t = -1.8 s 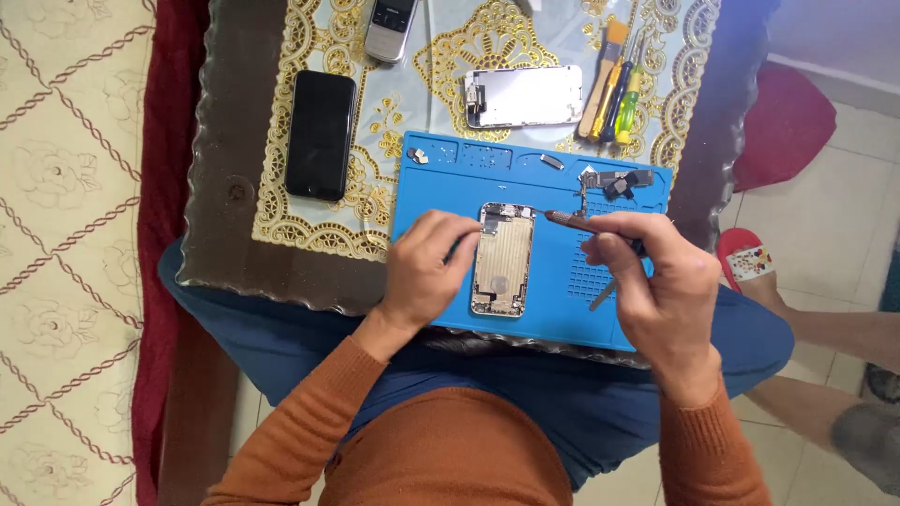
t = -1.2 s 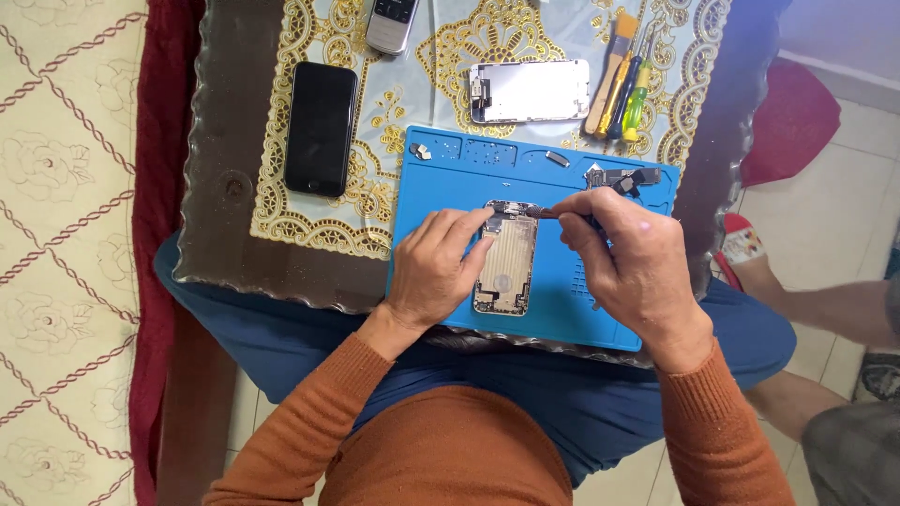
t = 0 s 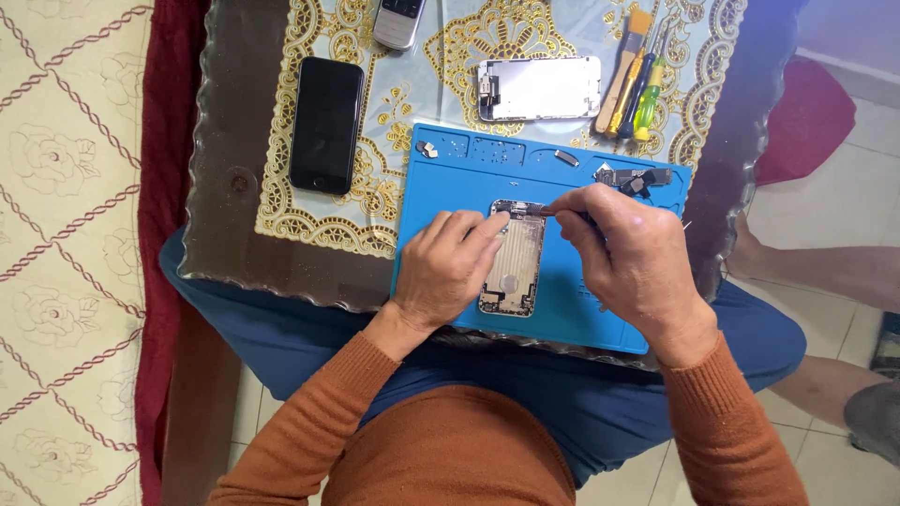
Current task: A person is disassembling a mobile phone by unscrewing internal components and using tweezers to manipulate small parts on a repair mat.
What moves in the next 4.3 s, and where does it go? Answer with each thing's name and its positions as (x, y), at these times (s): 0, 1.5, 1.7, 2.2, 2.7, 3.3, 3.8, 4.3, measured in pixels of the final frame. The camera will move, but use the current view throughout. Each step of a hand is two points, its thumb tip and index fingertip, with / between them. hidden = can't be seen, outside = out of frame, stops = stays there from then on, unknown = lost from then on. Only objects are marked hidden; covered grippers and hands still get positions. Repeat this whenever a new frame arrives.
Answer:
copper precision screwdriver: (560, 212) (543, 206) (543, 205) (548, 205) (543, 204) hidden hidden (692, 235)
left hand: (496, 236)/(504, 214) (487, 230)/(506, 206) (487, 230)/(508, 206) (486, 231)/(510, 204) (485, 231)/(508, 207) (484, 232)/(506, 206) (491, 229)/(506, 213) (471, 237)/(486, 240)
right hand: (561, 209)/(556, 211) (545, 191)/(568, 199) (536, 191)/(575, 203) (547, 197)/(565, 177) (547, 190)/(568, 198) (533, 194)/(572, 198) (554, 198)/(572, 199) (668, 257)/(669, 234)

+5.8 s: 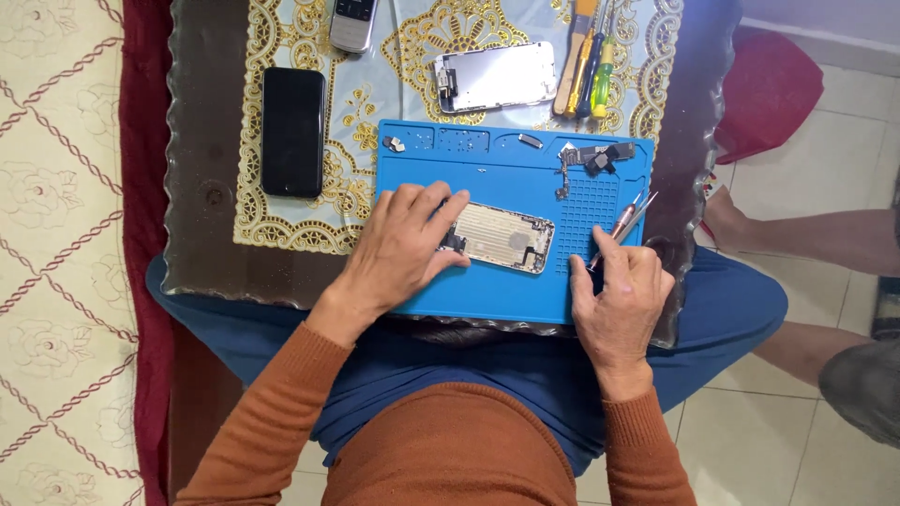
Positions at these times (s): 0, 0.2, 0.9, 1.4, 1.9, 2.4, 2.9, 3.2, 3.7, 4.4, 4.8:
open phone housing: (495, 236) (498, 239) (481, 251) (475, 257) (487, 245) (483, 233) stops
copper precision screwdriver: (615, 233) (614, 234) (630, 236) (579, 203) stops
metal tweezers: (627, 229) (627, 229) (638, 229) (622, 237) (661, 242) (610, 270) (576, 190) (496, 160) stops
left hand: (466, 258)/(467, 191) (462, 243)/(484, 201) (519, 314)/(488, 301) (469, 308)/(445, 281) (463, 288)/(467, 261) (444, 258)/(435, 195) (450, 255)/(437, 198) stops
right hand: (572, 257)/(594, 228) (570, 257)/(591, 231) (572, 273)/(612, 228) (595, 270)/(621, 262) (644, 266)/(657, 263) (618, 289)/(620, 272) (568, 203)/(570, 177) (514, 163)/(505, 153) (513, 165)/(501, 159) stops

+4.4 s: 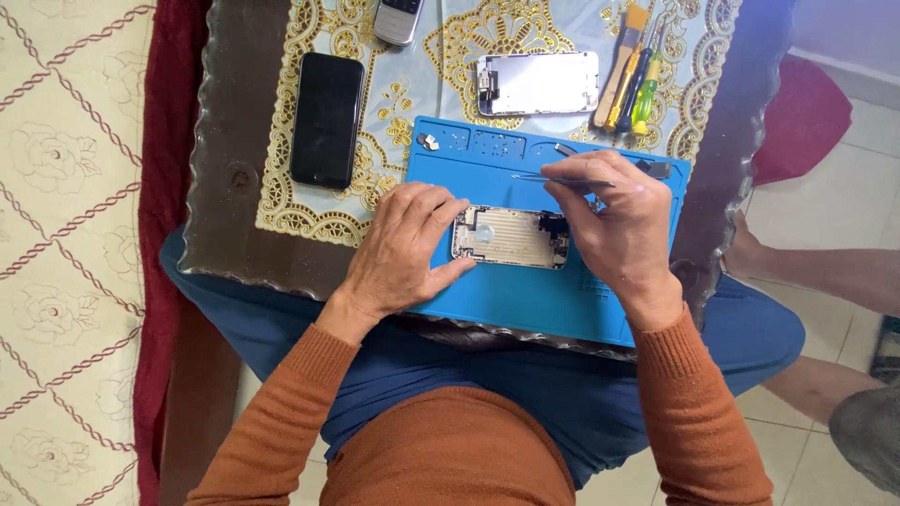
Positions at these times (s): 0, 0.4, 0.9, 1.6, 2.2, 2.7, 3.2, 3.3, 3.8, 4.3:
metal tweezers: (562, 180) (560, 177) (566, 182) (559, 217) stops
right hand: (552, 180)/(542, 172) (544, 178)/(537, 170) (548, 178)/(542, 175) (544, 215)/(535, 209) stops

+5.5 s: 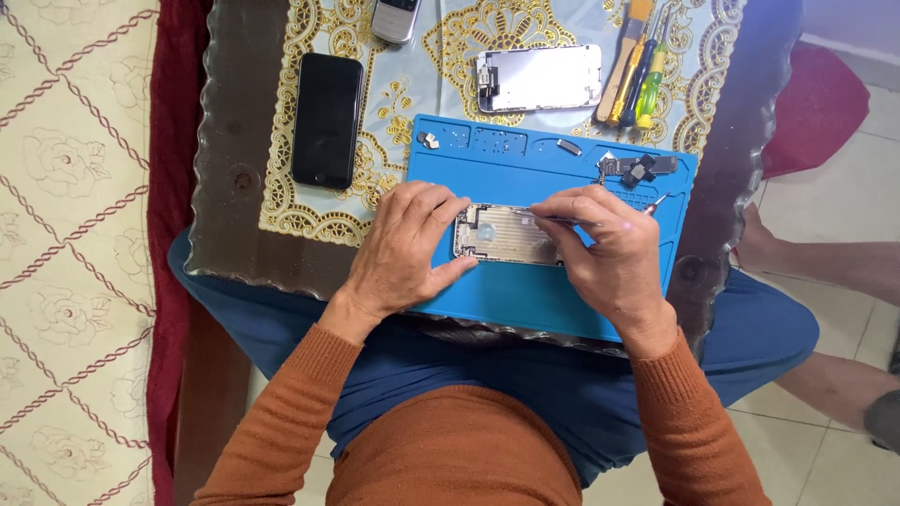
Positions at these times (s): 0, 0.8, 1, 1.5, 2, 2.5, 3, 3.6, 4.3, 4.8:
copper precision screwdriver: (643, 214) (643, 214) (643, 214) (644, 210) (686, 229) (654, 211) (609, 134) (593, 133) (604, 136) (614, 110)
metal tweezers: (557, 215) (694, 288) (654, 284) (626, 270) stops
left hand: (476, 257)/(469, 197) (473, 257)/(464, 200) (477, 256)/(468, 197) (487, 239)/(484, 190) (553, 195)/(544, 142) (483, 196)/(477, 166) (475, 198)/(474, 176) (500, 177)/(503, 145) (501, 179)/(508, 157) (519, 161)/(539, 141)
right hand: (542, 217)/(534, 212) (665, 272)/(669, 262) (651, 290)/(633, 266) (615, 256)/(593, 245) (643, 263)/(649, 256) (628, 254)/(642, 248) (632, 212)/(632, 189) (596, 193)/(589, 179) (601, 204)/(588, 188) (607, 203)/(599, 189)

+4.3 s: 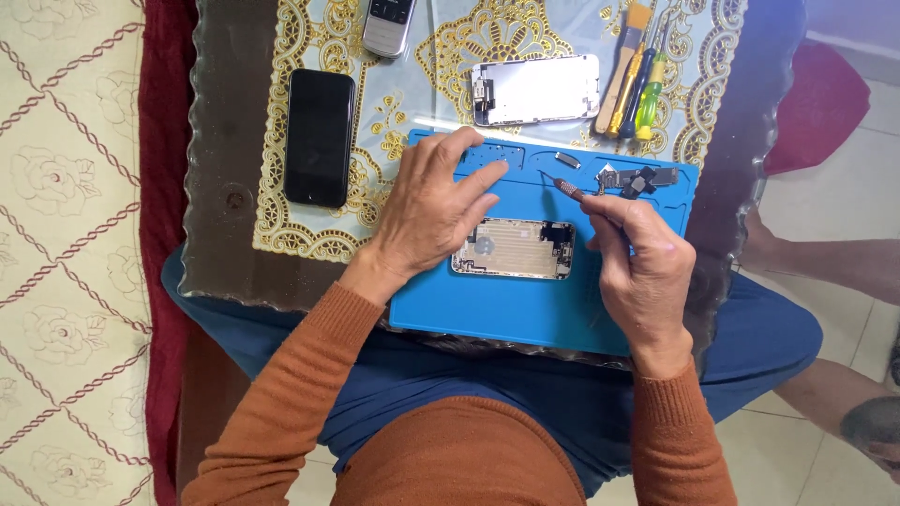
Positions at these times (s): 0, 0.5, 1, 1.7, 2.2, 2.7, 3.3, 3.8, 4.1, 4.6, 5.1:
copper precision screwdriver: (588, 201) (596, 200) (582, 206) (563, 196) stops
left hand: (496, 189)/(503, 166) (514, 169)/(535, 149) (490, 179)/(497, 162) (474, 178)/(493, 167) (482, 181)/(499, 162) (461, 169)/(479, 155) (448, 169)/(475, 166) (451, 171)/(480, 166) (450, 172)/(478, 168) (444, 166)/(477, 147) (462, 170)/(492, 147)
right hand: (597, 215)/(584, 199) (603, 214)/(595, 201) (588, 218)/(579, 202) (574, 204)/(562, 188) stops

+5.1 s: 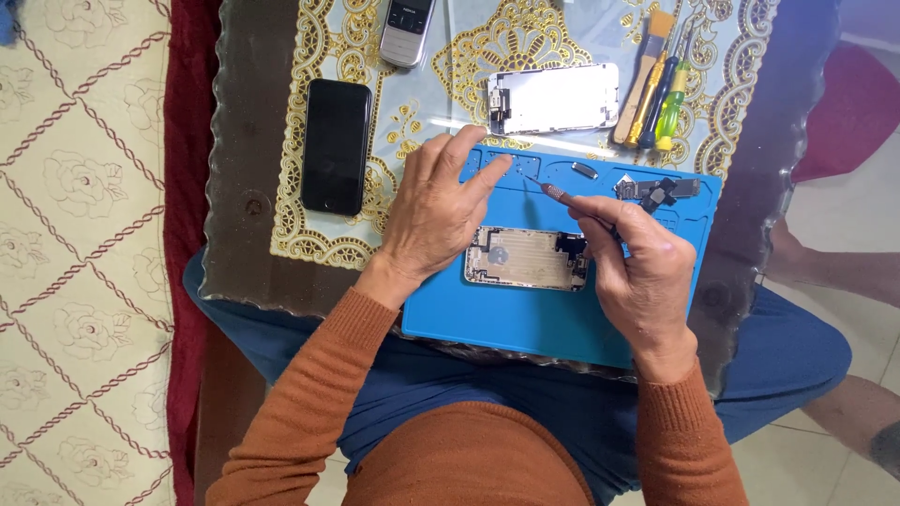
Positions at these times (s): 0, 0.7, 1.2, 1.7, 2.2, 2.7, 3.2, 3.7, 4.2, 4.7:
copper precision screwdriver: (574, 202) (578, 202) (575, 202) (569, 201) (564, 198) (567, 194) (569, 192) (557, 194) (553, 194) (573, 201)
left hand: (478, 177)/(508, 156) (506, 191)/(517, 159) (460, 176)/(486, 175) (471, 179)/(506, 171) (459, 173)/(486, 171) (470, 176)/(498, 169) (458, 173)/(488, 166) (458, 172)/(488, 167) (456, 170)/(484, 166) (489, 180)/(508, 165)
right hand: (585, 213)/(573, 199) (589, 214)/(579, 197) (587, 212)/(577, 198) (583, 213)/(570, 198) (574, 208)/(564, 193) (578, 203)/(567, 191) (581, 200)/(569, 187) (566, 204)/(556, 189) (561, 203)/(550, 191) (585, 213)/(574, 197)

